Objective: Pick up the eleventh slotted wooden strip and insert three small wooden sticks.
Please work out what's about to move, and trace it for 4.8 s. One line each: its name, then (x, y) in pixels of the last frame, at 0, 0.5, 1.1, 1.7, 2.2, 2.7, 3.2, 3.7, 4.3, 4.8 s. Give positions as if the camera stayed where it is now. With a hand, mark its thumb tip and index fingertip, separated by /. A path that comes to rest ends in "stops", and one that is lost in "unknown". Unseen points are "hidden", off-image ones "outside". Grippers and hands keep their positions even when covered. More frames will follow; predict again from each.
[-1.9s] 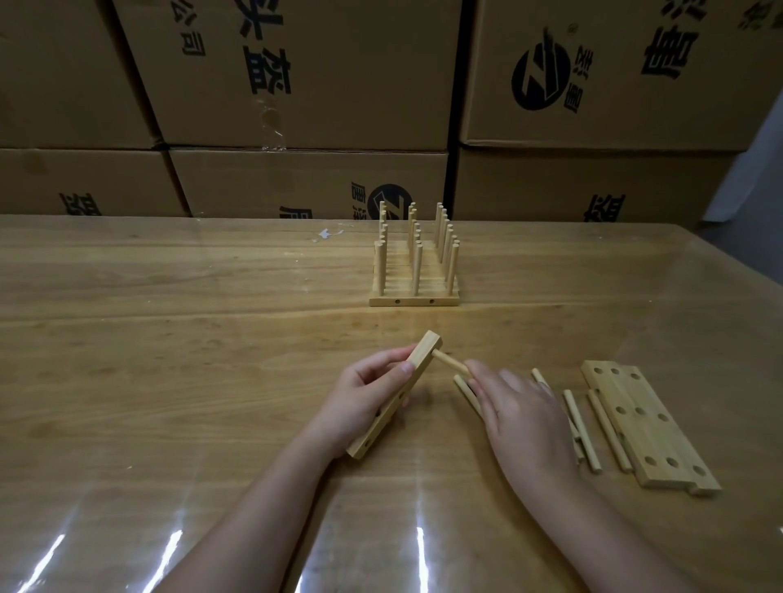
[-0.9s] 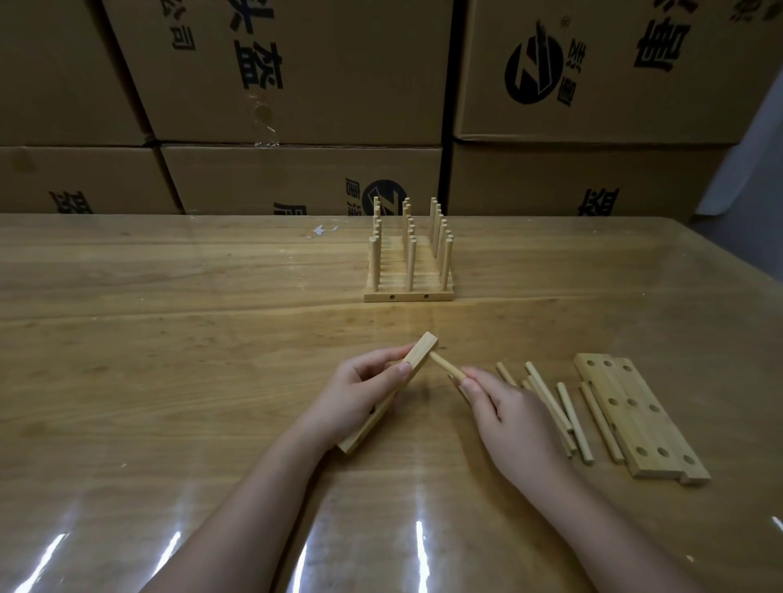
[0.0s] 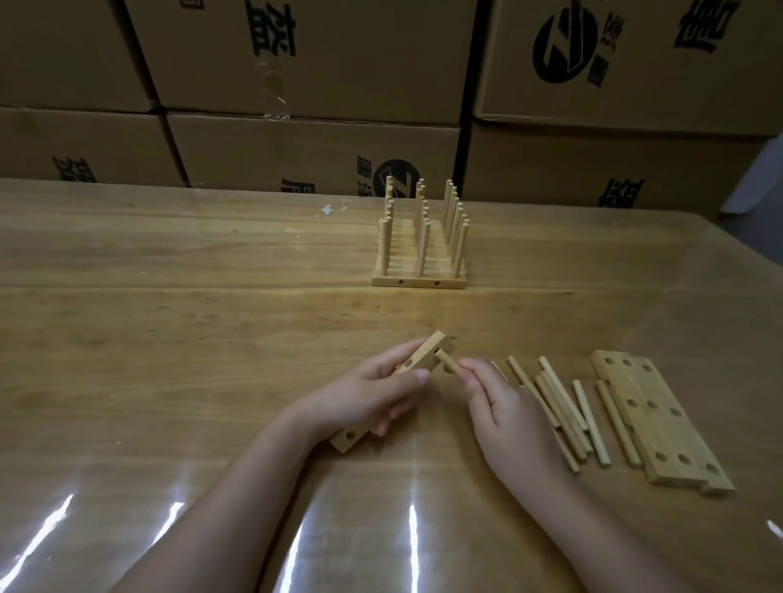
wooden strip with holes: (389, 391) (396, 394) (405, 390) (415, 388) (407, 377) (409, 374) (413, 374) (418, 371) (377, 358) (340, 348)
small wooden stick: (466, 375) (471, 380) (475, 386) (480, 395) (469, 394) (468, 396) (472, 396) (478, 394) (415, 281) (349, 263)
small wooden stick: (489, 391) (489, 391) (489, 391) (515, 377) (426, 413) (426, 413) (426, 413) (426, 413) (426, 413) (428, 395)
left hand: (429, 376)/(442, 334) (432, 383)/(444, 339) (434, 387)/(442, 341) (434, 391)/(440, 341) (436, 376)/(431, 343) (441, 370)/(425, 360) (444, 370)/(425, 363) (450, 367)/(431, 356) (371, 309)/(398, 321) (343, 307)/(377, 318)
right hand: (459, 375)/(444, 367) (456, 375)/(462, 380) (458, 375)/(465, 376) (469, 371)/(467, 400) (454, 377)/(459, 383) (454, 370)/(445, 401) (458, 366)/(454, 403) (465, 362)/(465, 395) (481, 363)/(457, 337) (425, 397)/(416, 367)

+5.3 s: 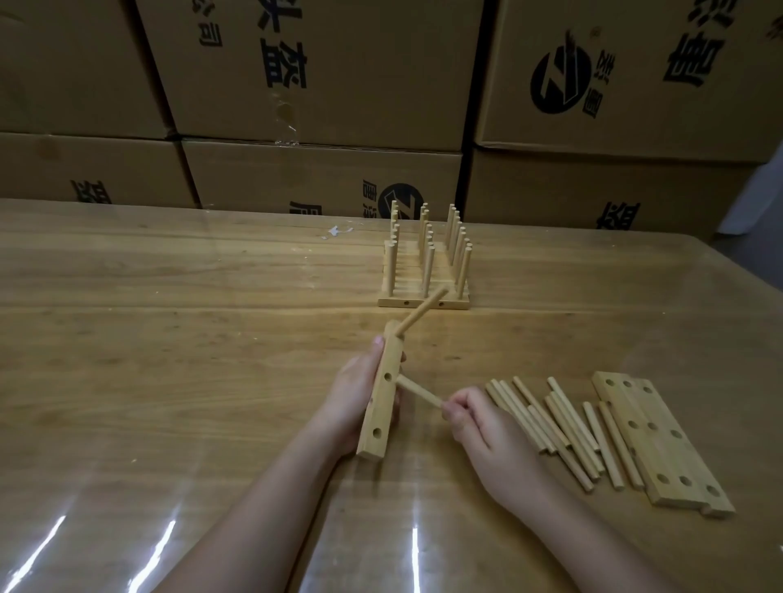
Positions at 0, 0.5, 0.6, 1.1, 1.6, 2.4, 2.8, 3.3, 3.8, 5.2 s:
wooden strip with holes: (382, 390) (387, 398) (388, 400) (398, 404) (397, 405) (399, 407) (400, 407) (404, 411) (406, 428) (356, 372)
small wooden stick: (422, 312) (452, 343) (454, 347) (463, 355) (463, 359) (467, 367) (469, 368) (473, 372) (483, 408) (376, 288)
small wooden stick: (432, 399) (436, 405) (439, 405) (450, 404) (450, 409) (450, 418) (451, 419) (453, 423) (455, 460) (367, 323)
left hand: (383, 332)/(409, 362) (394, 338)/(414, 366) (394, 341)/(412, 368) (406, 347)/(417, 372) (407, 347)/(411, 374) (413, 350)/(414, 375) (412, 350)/(414, 377) (419, 356)/(419, 386) (440, 379)/(454, 355) (355, 326)/(394, 337)
right hand: (442, 405)/(441, 421) (440, 410)/(426, 397) (445, 409)/(431, 395) (459, 419)/(456, 411) (454, 410)/(442, 402) (447, 413)/(437, 432) (432, 417)/(426, 402) (431, 412)/(430, 413) (462, 395)/(459, 400) (482, 389)/(486, 367)

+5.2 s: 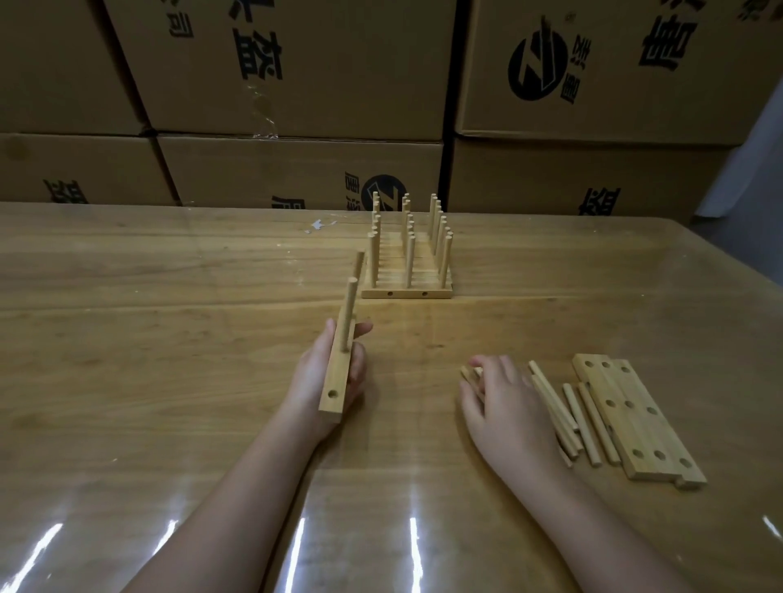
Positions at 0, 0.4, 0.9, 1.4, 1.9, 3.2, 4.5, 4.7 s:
wooden strip with holes: (339, 363) (326, 355) (324, 358) (340, 359) (343, 361) (355, 365) (391, 374) (387, 374)
small wooden stick: (356, 279) (320, 276) (310, 281) (349, 286) (364, 289) (409, 315) (452, 330) (448, 330)
small wooden stick: (349, 314) (316, 310) (312, 324) (351, 334) (367, 340) (404, 366) (439, 382) (436, 381)
small wooden stick: (483, 396) (481, 398) (446, 388) (394, 405) (387, 417) (397, 423) (431, 439) (427, 439)
left hand: (336, 318)/(376, 328) (331, 314)/(361, 311) (325, 312)/(345, 307) (328, 310)/(353, 347) (333, 311)/(356, 353) (348, 312)/(372, 366) (385, 325)/(404, 369) (385, 325)/(405, 367)
right hand: (464, 375)/(468, 353) (458, 383)/(473, 354) (436, 391)/(443, 381) (403, 410)/(411, 403) (393, 424)/(376, 405) (401, 429)/(389, 421) (391, 432)/(387, 429) (386, 428)/(383, 426)

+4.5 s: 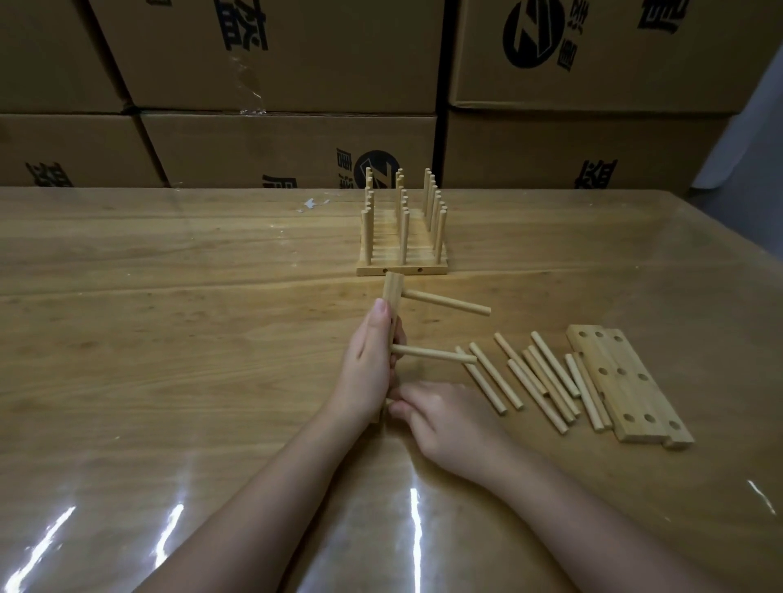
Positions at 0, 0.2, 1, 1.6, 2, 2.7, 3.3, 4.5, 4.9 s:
wooden strip with holes: (387, 347) (383, 347) (393, 369) (393, 371) (394, 380) (393, 381) (365, 316) (408, 326) (403, 291)
small wooden stick: (447, 302) (442, 303) (466, 346) (469, 358) (462, 373) (463, 375) (344, 254) (358, 298) (360, 263)
small wooden stick: (434, 353) (431, 353) (440, 392) (440, 403) (432, 415) (434, 419) (384, 274) (404, 296) (399, 260)
small wooden stick: (427, 408) (423, 409) (412, 446) (403, 451) (389, 460) (390, 462) (429, 295) (449, 294) (438, 258)
left hand: (380, 299)/(400, 342) (379, 299)/(401, 341) (409, 317)/(421, 355) (418, 326)/(423, 359) (421, 336)/(442, 325) (428, 343)/(445, 317) (351, 298)/(357, 302) (370, 329)/(356, 321) (374, 294)/(360, 288)
right hand: (388, 404)/(384, 402) (383, 400)/(380, 399) (403, 371)/(411, 372) (399, 372)/(407, 377) (431, 353)/(441, 355) (434, 350)/(436, 369) (415, 358)/(427, 320) (462, 342)/(456, 333) (459, 344)/(448, 343)

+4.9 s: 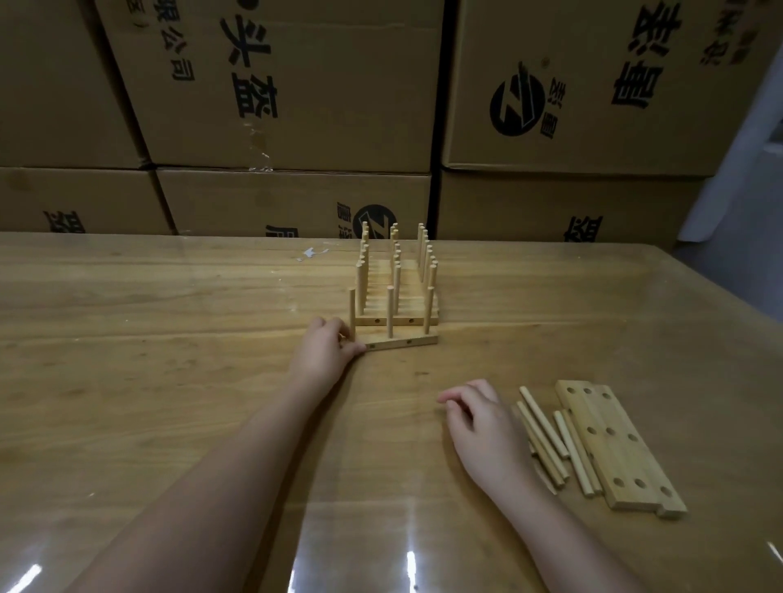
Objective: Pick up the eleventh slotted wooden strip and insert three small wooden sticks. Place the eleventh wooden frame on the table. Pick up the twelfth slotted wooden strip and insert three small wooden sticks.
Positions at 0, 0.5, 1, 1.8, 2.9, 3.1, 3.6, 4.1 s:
wooden strip with holes: (394, 342) (393, 328) stops
small wooden stick: (352, 314) (356, 297) stops
small wooden stick: (390, 312) (391, 298) stops
small wooden stick: (428, 311) (429, 300) stops
wooden strip with holes: (595, 441) (595, 441) (595, 441) (595, 441) (592, 443) (582, 440) (536, 388) (411, 412)
left hand: (365, 344)/(352, 337) (375, 326)/(343, 317) (376, 324)/(344, 320) (363, 323)/(340, 307) (367, 393)/(374, 402) (364, 390)/(373, 398) (373, 381)/(383, 397) (404, 409)/(411, 391)
right hand: (446, 399)/(436, 397) (447, 397)/(435, 398) (445, 397)/(433, 398) (446, 397)/(436, 397) (573, 412)/(578, 393) (567, 417)/(567, 396) (525, 372)/(534, 340) (434, 393)/(456, 354)

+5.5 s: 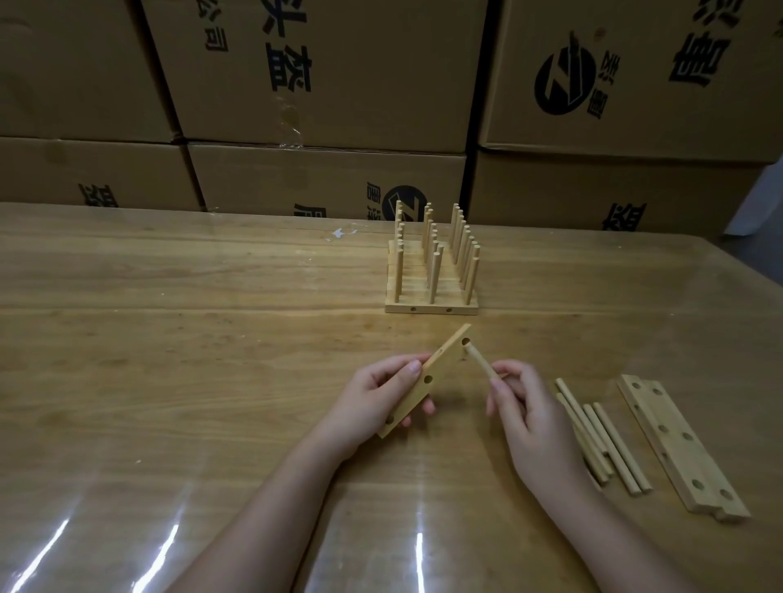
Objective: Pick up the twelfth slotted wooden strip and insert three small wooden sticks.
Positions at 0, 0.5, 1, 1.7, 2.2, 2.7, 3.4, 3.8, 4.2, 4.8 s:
wooden strip with holes: (425, 381) (429, 383) (428, 384) (437, 387) (413, 363) (411, 367) (413, 364) (389, 348) (397, 366) (412, 377)
small wooden stick: (489, 370) (496, 374) (499, 376) (507, 386) (487, 355) (484, 359) (479, 337) (387, 273) (448, 298) (469, 316)
small wooden stick: (527, 426) (527, 426) (527, 426) (527, 426) (527, 426) (527, 426) (527, 426) (521, 426) (488, 386) (464, 376)
left hand: (422, 363)/(444, 355) (424, 372)/(441, 359) (434, 375)/(446, 360) (441, 382)/(455, 362) (414, 359)/(427, 342) (415, 361)/(424, 344) (408, 352)/(417, 334) (380, 336)/(407, 337) (396, 345)/(427, 361) (409, 356)/(437, 368)
right hand: (494, 381)/(485, 368) (493, 384)/(485, 364) (496, 384)/(493, 368) (499, 382)/(493, 377) (499, 378)/(503, 351) (507, 379)/(502, 396) (527, 366)/(508, 357) (495, 401)/(501, 392) (514, 364)/(498, 364) (492, 382)/(484, 377)

